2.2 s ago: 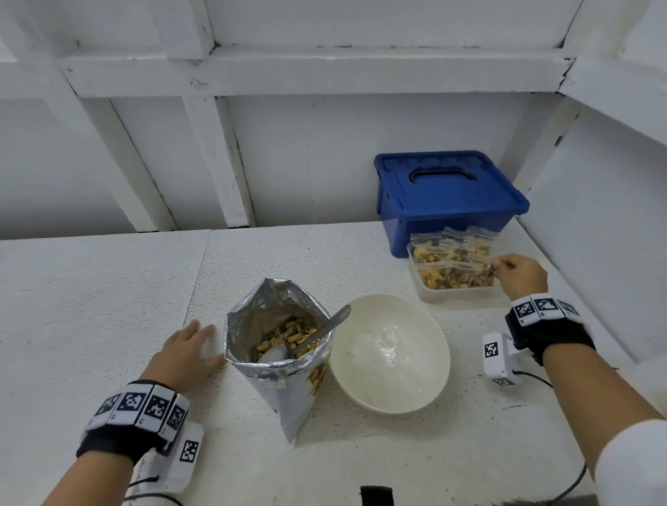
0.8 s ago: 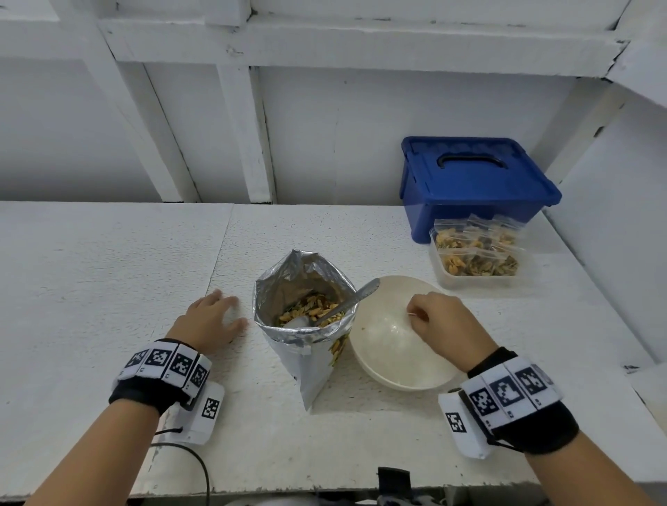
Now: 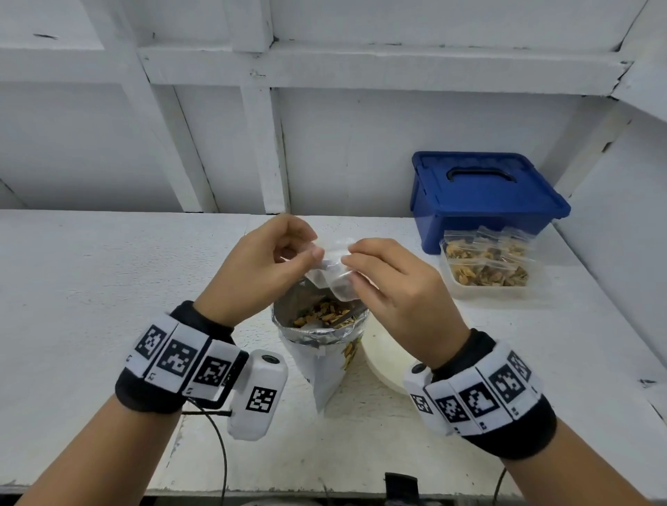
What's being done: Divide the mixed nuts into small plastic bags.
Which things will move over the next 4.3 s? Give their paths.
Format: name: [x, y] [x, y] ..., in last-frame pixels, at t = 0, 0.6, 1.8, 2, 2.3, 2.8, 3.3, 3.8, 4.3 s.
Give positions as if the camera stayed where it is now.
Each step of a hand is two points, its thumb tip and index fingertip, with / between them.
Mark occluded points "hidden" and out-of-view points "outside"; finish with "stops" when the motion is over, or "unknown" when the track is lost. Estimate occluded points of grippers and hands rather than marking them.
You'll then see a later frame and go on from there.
metal spoon: [355, 310] [355, 310] hidden hidden [374, 301] [341, 287] [340, 304] [359, 289] [384, 260]
small clear zip bag: [332, 271] [331, 266] [322, 276] [317, 276] [278, 275] [281, 286] [283, 284] [275, 281] [286, 289]
left hand: [327, 247]/[317, 242] [346, 270]/[330, 230] [354, 303]/[340, 236] [345, 296]/[334, 248] [304, 282]/[297, 257] [305, 297]/[299, 271] [318, 290]/[301, 268] [304, 294]/[297, 261] [313, 312]/[297, 275]
right hand: [351, 268]/[346, 255] [351, 259]/[356, 261] [348, 273]/[300, 267] [344, 266]/[307, 260] [352, 303]/[361, 269] [353, 266]/[348, 270] [345, 273]/[338, 283] [395, 242]/[383, 257] [442, 219]/[427, 231]

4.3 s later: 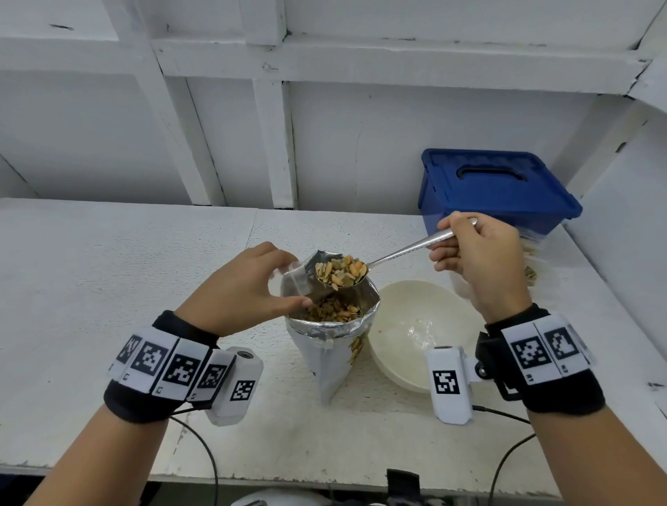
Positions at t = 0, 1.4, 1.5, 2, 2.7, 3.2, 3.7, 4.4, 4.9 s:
metal spoon: [394, 255] [349, 286] [350, 289] [362, 288] [400, 255] [375, 241] [407, 226] [349, 284] [369, 285]
small clear zip bag: [295, 282] [284, 275] [283, 275] [285, 276] [297, 284] [315, 279] [289, 270] [290, 275] [290, 276]
left hand: [322, 304]/[306, 268] [317, 279]/[306, 263] [316, 278]/[305, 264] [318, 280]/[307, 264] [323, 305]/[305, 269] [342, 297]/[332, 259] [315, 274]/[308, 254] [322, 281]/[311, 273] [328, 286]/[313, 269]
right hand: [453, 215]/[437, 226] [349, 276]/[345, 282] [352, 274]/[348, 281] [387, 242]/[375, 263] [461, 206]/[442, 224] [423, 182]/[403, 207] [461, 180]/[436, 186] [354, 266]/[346, 279] [412, 237]/[396, 254]

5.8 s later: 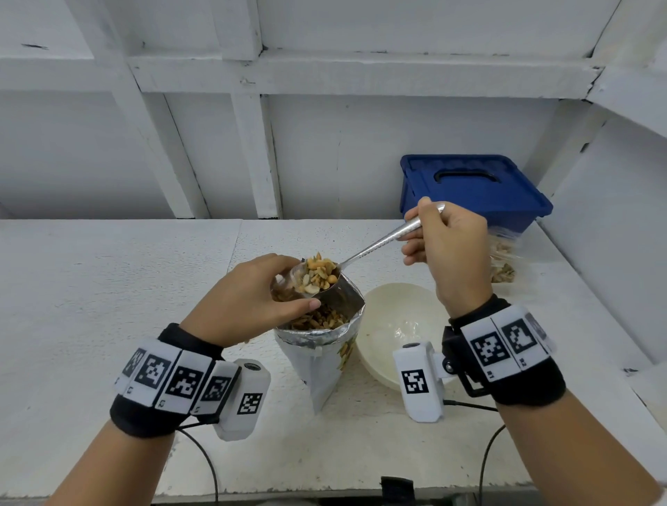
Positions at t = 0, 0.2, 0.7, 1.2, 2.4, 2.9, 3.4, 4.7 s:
metal spoon: [369, 249] [365, 247] [353, 229] [365, 260] [346, 299] stops
small clear zip bag: [288, 286] [293, 284] [295, 277] [259, 279] [318, 277] [481, 215] [513, 254] [486, 269]
left hand: [322, 304]/[311, 264] [328, 305]/[315, 261] [331, 287]/[312, 270] [290, 265]/[281, 251] [317, 240]/[315, 248] [249, 292]/[246, 285] [259, 330]/[247, 309] [257, 333]/[249, 305]
right hand: [424, 198]/[405, 219] [415, 193]/[398, 214] [396, 165]/[378, 179] [401, 212]/[387, 220] [339, 233]/[330, 237] [506, 193]/[491, 198] [544, 245]/[534, 249] [486, 266]/[488, 257]

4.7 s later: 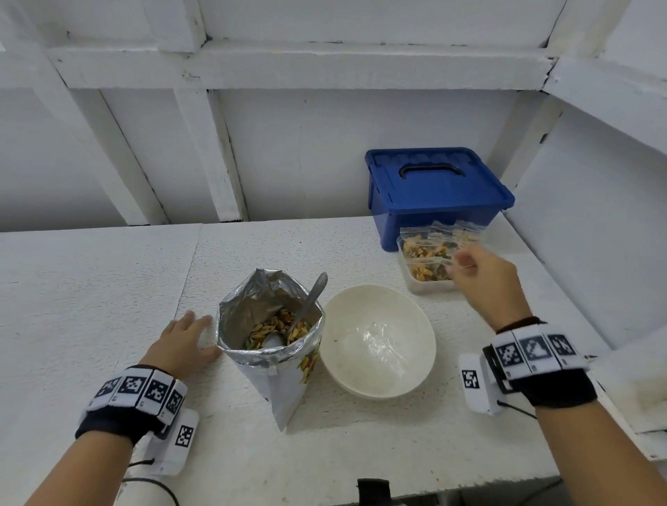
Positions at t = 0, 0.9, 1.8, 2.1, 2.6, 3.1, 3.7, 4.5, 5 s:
metal spoon: [300, 314] [300, 314] [300, 314] [300, 314] [300, 314] [302, 310] [304, 306] [286, 306] [300, 305]
small clear zip bag: hidden [375, 344] [284, 270] [283, 280] [270, 279] [275, 292] [217, 287] [231, 299] [231, 298]
left hand: [222, 345]/[212, 315] [225, 347]/[211, 316] [292, 287]/[251, 180] [292, 305]/[283, 230] [293, 302]/[271, 247] [308, 328]/[286, 257] [243, 299]/[238, 264] [258, 317]/[251, 274] [254, 322]/[252, 269]
right hand: [450, 265]/[452, 255] [386, 325]/[386, 315] [275, 245]/[283, 248] [272, 244]/[282, 251] [285, 250]/[281, 248] [304, 287]/[256, 295] [306, 285]/[320, 264] [285, 287]/[280, 290] [314, 263]/[303, 276]

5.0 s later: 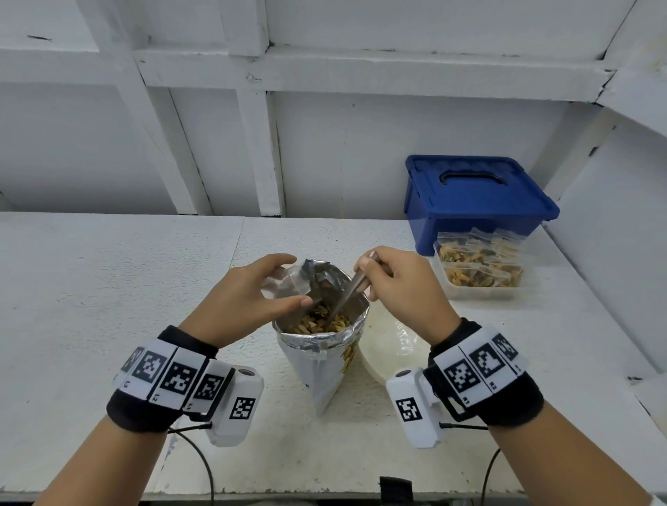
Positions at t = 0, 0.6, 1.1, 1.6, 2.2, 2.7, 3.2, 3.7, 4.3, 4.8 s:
metal spoon: [346, 294] [374, 275] [379, 262] [353, 258] [372, 212] [326, 287] [345, 298] [368, 288] [375, 252] [370, 226]
small clear zip bag: [288, 281] [273, 290] [290, 295] [304, 294] [285, 277] [277, 279] [284, 283] [282, 284] [289, 287] [279, 282]
left hand: [311, 304]/[304, 257] [304, 318]/[297, 264] [324, 328]/[317, 270] [335, 317]/[324, 264] [314, 288]/[301, 252] [306, 287]/[296, 258] [309, 291]/[301, 265] [305, 299]/[298, 261] [327, 312]/[312, 256] [309, 289]/[299, 256]
right hand: [363, 256]/[351, 268] [423, 234]/[410, 245] [430, 228]/[415, 235] [393, 216]/[378, 227] [428, 152]/[407, 165] [341, 281]/[331, 280] [359, 260]/[351, 275] [416, 243]/[403, 256] [433, 209]/[416, 221] [425, 180]/[403, 187]

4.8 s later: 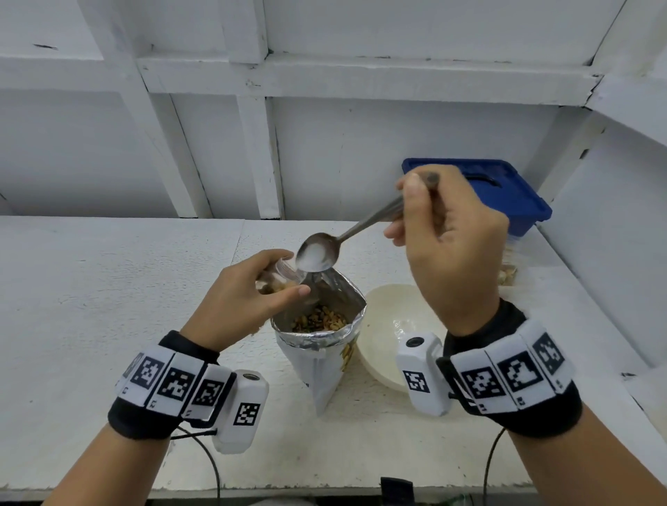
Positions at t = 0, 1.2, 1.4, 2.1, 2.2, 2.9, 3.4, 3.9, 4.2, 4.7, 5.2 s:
metal spoon: [365, 223] [343, 292] [342, 299] [375, 268] [379, 261] [366, 249] [360, 216] [353, 298] [353, 301] [354, 304] [355, 308]
small clear zip bag: [278, 280] [285, 283] [287, 282] [274, 287] [274, 287] [296, 286] [281, 281] [268, 269] [287, 260] [320, 255] [378, 226]
left hand: [307, 286]/[298, 255] [312, 291]/[302, 266] [311, 290]/[301, 263] [302, 309]/[296, 256] [303, 306]/[299, 258] [334, 309]/[318, 258] [310, 289]/[304, 260] [291, 252]/[278, 232] [307, 240]/[278, 224] [301, 230]/[308, 231] [266, 247]/[268, 247]
right hand: [417, 179]/[396, 186] [347, 265]/[343, 277] [358, 255]/[350, 269] [431, 224]/[413, 235] [438, 217]/[419, 229] [420, 201]/[401, 215] [419, 161]/[398, 176] [369, 258]/[374, 258] [317, 273]/[332, 257] [321, 258]/[319, 249] [407, 197]/[396, 198]

